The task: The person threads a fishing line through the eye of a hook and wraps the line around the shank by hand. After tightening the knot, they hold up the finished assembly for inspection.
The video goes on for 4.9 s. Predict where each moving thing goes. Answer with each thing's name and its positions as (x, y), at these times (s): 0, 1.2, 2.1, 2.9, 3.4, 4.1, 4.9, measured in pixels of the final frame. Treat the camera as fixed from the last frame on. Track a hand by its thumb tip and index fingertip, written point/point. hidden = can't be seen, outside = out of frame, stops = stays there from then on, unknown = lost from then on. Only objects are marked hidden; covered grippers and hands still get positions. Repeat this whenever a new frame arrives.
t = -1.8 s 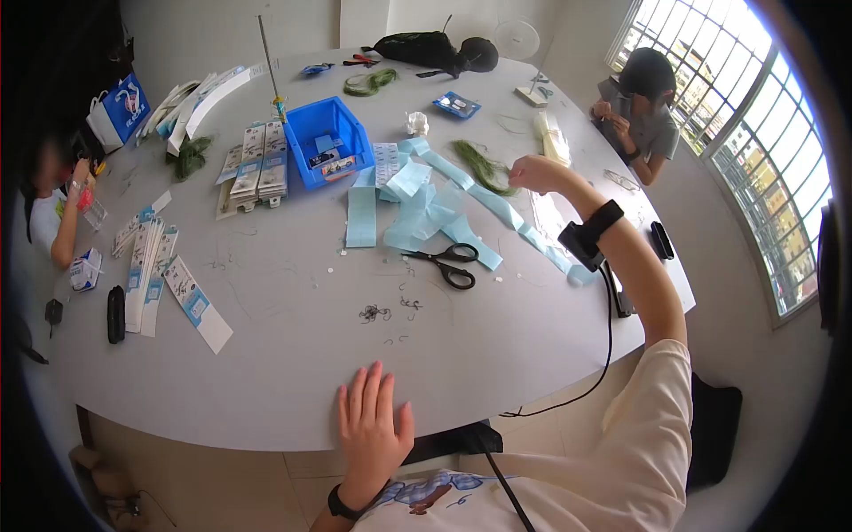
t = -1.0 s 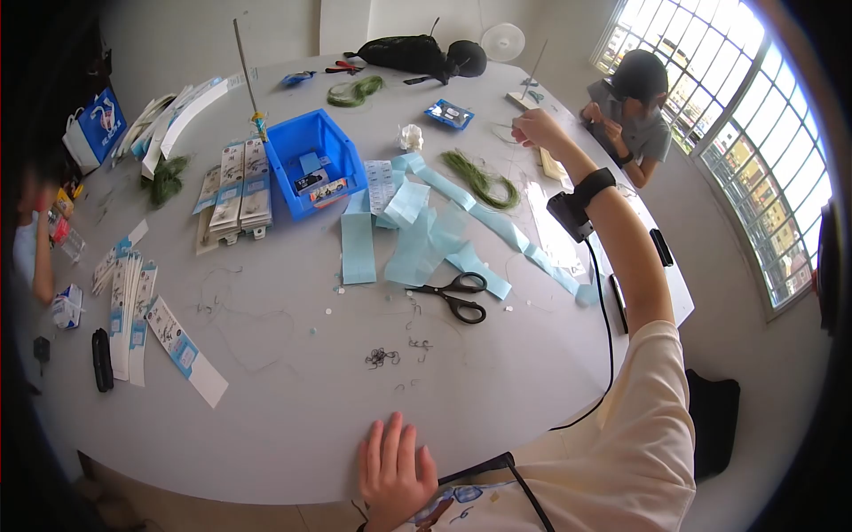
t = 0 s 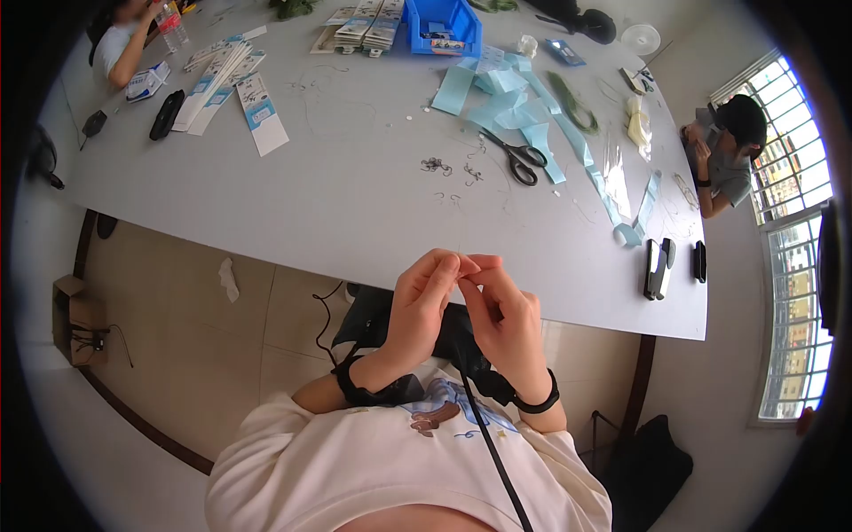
thin green fishing line: (461, 257) (439, 236) (453, 224) (485, 239) (495, 239) (493, 232) (492, 239)
small dark fishing hook: (455, 199) (456, 198) (471, 180) (494, 232) (503, 238) (492, 233) (489, 239)
left hand: (447, 257)/(475, 275) (420, 223)/(434, 232) (437, 221)/(447, 225) (477, 237)/(480, 232) (488, 249)/(487, 241) (486, 240)/(487, 233) (480, 246)/(485, 244)
right hand: (469, 289)/(472, 282) (462, 197)/(467, 193) (487, 191)/(476, 185) (505, 237)/(499, 230) (511, 247)/(511, 240) (497, 244)/(497, 238) (492, 248)/(494, 241)

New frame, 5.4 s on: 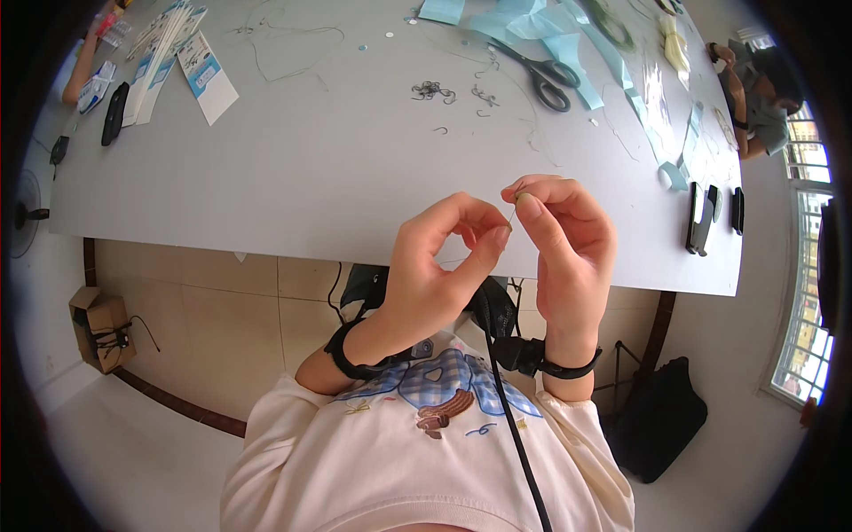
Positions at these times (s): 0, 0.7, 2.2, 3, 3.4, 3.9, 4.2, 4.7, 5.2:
thin green fishing line: (514, 213) (483, 198) (411, 178) (418, 179) (420, 182) (422, 182) (421, 182) (423, 182) (447, 188)
small dark fishing hook: (511, 226) (482, 203) (408, 179) (415, 180) (417, 183) (419, 182) (420, 184) (421, 183) (448, 199)
left hand: (503, 233)/(498, 233) (476, 221)/(480, 210) (403, 187)/(400, 185) (408, 189)/(405, 191) (408, 187)/(407, 188) (409, 186)/(409, 186) (410, 186)/(410, 191) (413, 187)/(411, 190) (437, 203)/(437, 206)
right hand: (526, 205)/(519, 198) (488, 202)/(489, 196) (523, 57)/(525, 62) (635, 25)/(637, 42) (678, 72)/(675, 82) (514, 63)/(517, 59) (506, 68)/(510, 67) (591, 77)/(593, 84) (654, 191)/(639, 178)

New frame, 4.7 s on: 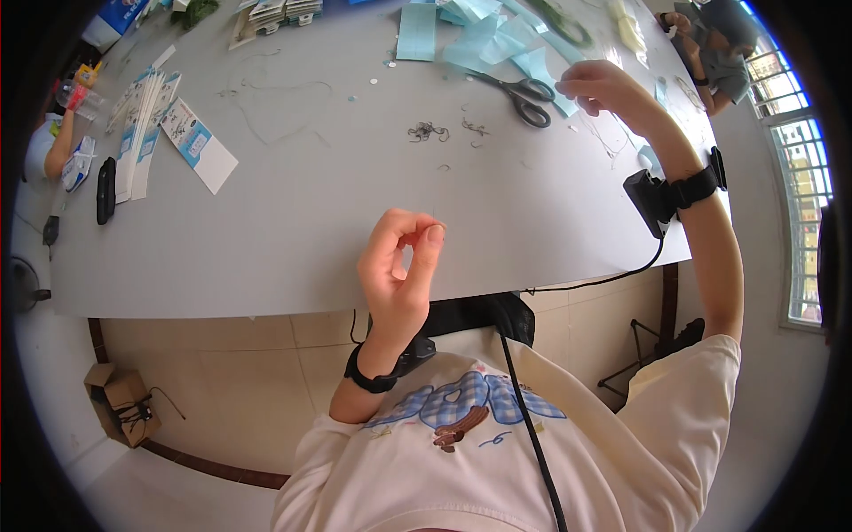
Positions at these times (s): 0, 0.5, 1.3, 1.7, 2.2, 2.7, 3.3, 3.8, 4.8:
thin green fishing line: (445, 223) (468, 226) (525, 234) (559, 274) (562, 288) (557, 277) (533, 238) (561, 299) (561, 325)
small dark fishing hook: (443, 225) (471, 236) (531, 247) (555, 279) (559, 291) (544, 282) (531, 252) (554, 301) (560, 327)
left hand: (437, 230)/(435, 233) (462, 241)/(462, 243) (530, 256)/(528, 253) (550, 283)/(546, 283) (554, 296)/(548, 298) (545, 286)/(542, 291) (521, 255)/(528, 258) (549, 302)/(538, 299) (554, 321)/(546, 312)
right hand: (565, 90)/(567, 96) (641, 191)/(627, 182) (512, 284)/(510, 275) (573, 271)/(563, 262) (576, 284)/(573, 285) (592, 270)/(580, 258) (517, 294)/(518, 286) (566, 305)/(578, 272) (566, 316)/(577, 307)

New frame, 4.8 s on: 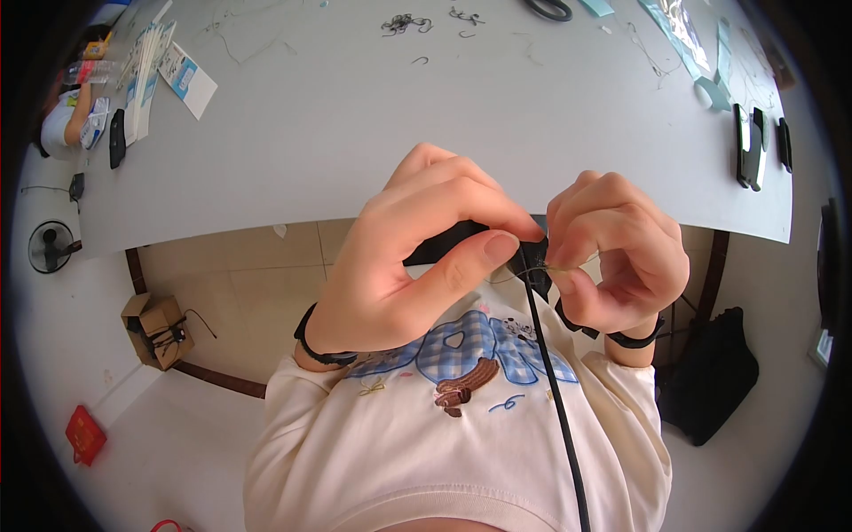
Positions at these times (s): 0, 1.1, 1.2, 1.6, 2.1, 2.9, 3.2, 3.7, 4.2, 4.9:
thin green fishing line: (532, 270) (532, 270) (531, 272) (529, 270) (523, 283) (519, 276) (514, 279) (505, 269) (502, 272) (519, 183)
small dark fishing hook: (530, 273) (516, 278) (514, 278) (513, 283) (511, 289) (506, 282) (500, 285) (497, 271) (495, 275) (494, 198)
left hand: (515, 262)/(513, 246) (479, 284)/(487, 268) (478, 280)/(486, 264) (475, 285)/(484, 271) (487, 289)/(488, 281) (463, 288)/(473, 259) (470, 289)/(469, 277) (457, 280)/(468, 269) (460, 281)/(468, 268) (453, 210)/(471, 200)
right hand: (549, 258)/(559, 246) (531, 262)/(538, 250) (528, 265)/(538, 250) unknown

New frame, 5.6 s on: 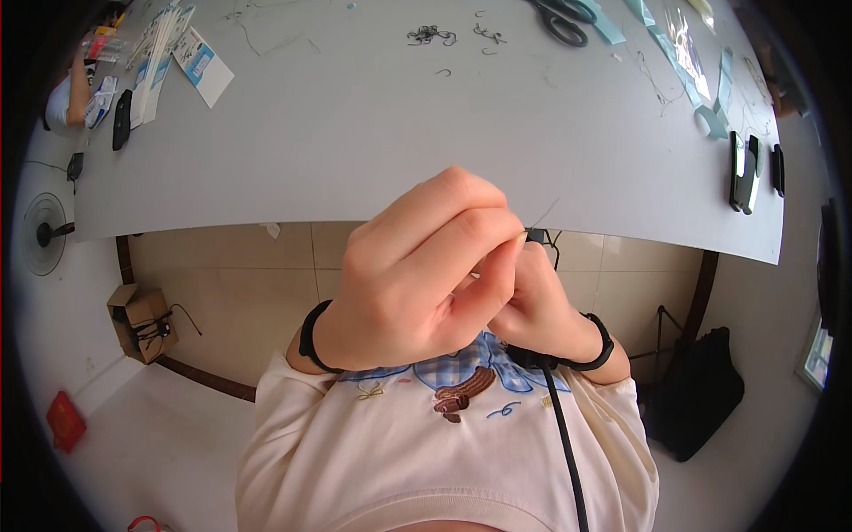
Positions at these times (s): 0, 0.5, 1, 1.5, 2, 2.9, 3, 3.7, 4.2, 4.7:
thin green fishing line: (541, 219) (522, 240) (525, 244) (521, 215) (499, 155) (461, 171) (464, 173) (521, 174) (536, 180) (420, 163)
small dark fishing hook: (527, 231) (517, 245) (514, 233) (511, 220) (481, 143) (397, 102) (400, 103) (464, 107) (516, 181) (401, 119)
right hand: (467, 286)/(448, 270) (538, 239)/(538, 230) (539, 237)/(542, 239) (540, 253)/(542, 193) (587, 260)/(575, 280) (646, 280)/(630, 267) (634, 280)/(618, 267) (614, 224)/(607, 222) (588, 205)/(581, 198) (634, 105)/(621, 84)

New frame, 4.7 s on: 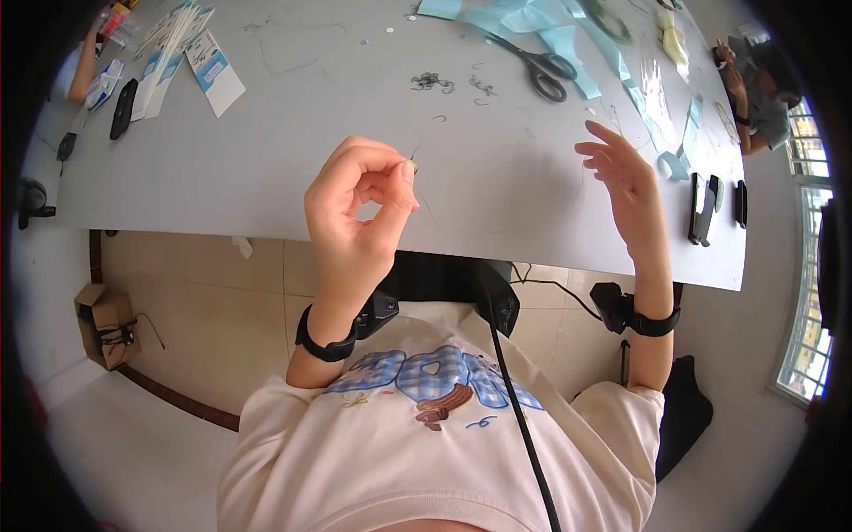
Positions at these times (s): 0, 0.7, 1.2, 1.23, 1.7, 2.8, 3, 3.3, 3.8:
thin green fishing line: (423, 199) (458, 193) (521, 234) (524, 239) (503, 228) (516, 192) (519, 206) (506, 209) (489, 236)
small dark fishing hook: (411, 160) (440, 184) (484, 228) (485, 230) (487, 241) (481, 223) (479, 211) stops
left hand: (407, 171)/(408, 181) (427, 191)/(426, 196) (462, 229)/(460, 230) (464, 233)/(462, 234) (463, 249)/(465, 248) (470, 229)/(471, 231) (471, 214)/(474, 223) (477, 210)/(479, 220) (476, 211)/(478, 217)
right hand: (603, 157)/(593, 138) (584, 139)/(593, 135) (576, 208)/(574, 193) (575, 208)/(573, 195) (537, 228)/(543, 222) (551, 232)/(561, 187) (499, 281)/(503, 261) (480, 259)/(487, 243) (498, 257)/(502, 252)

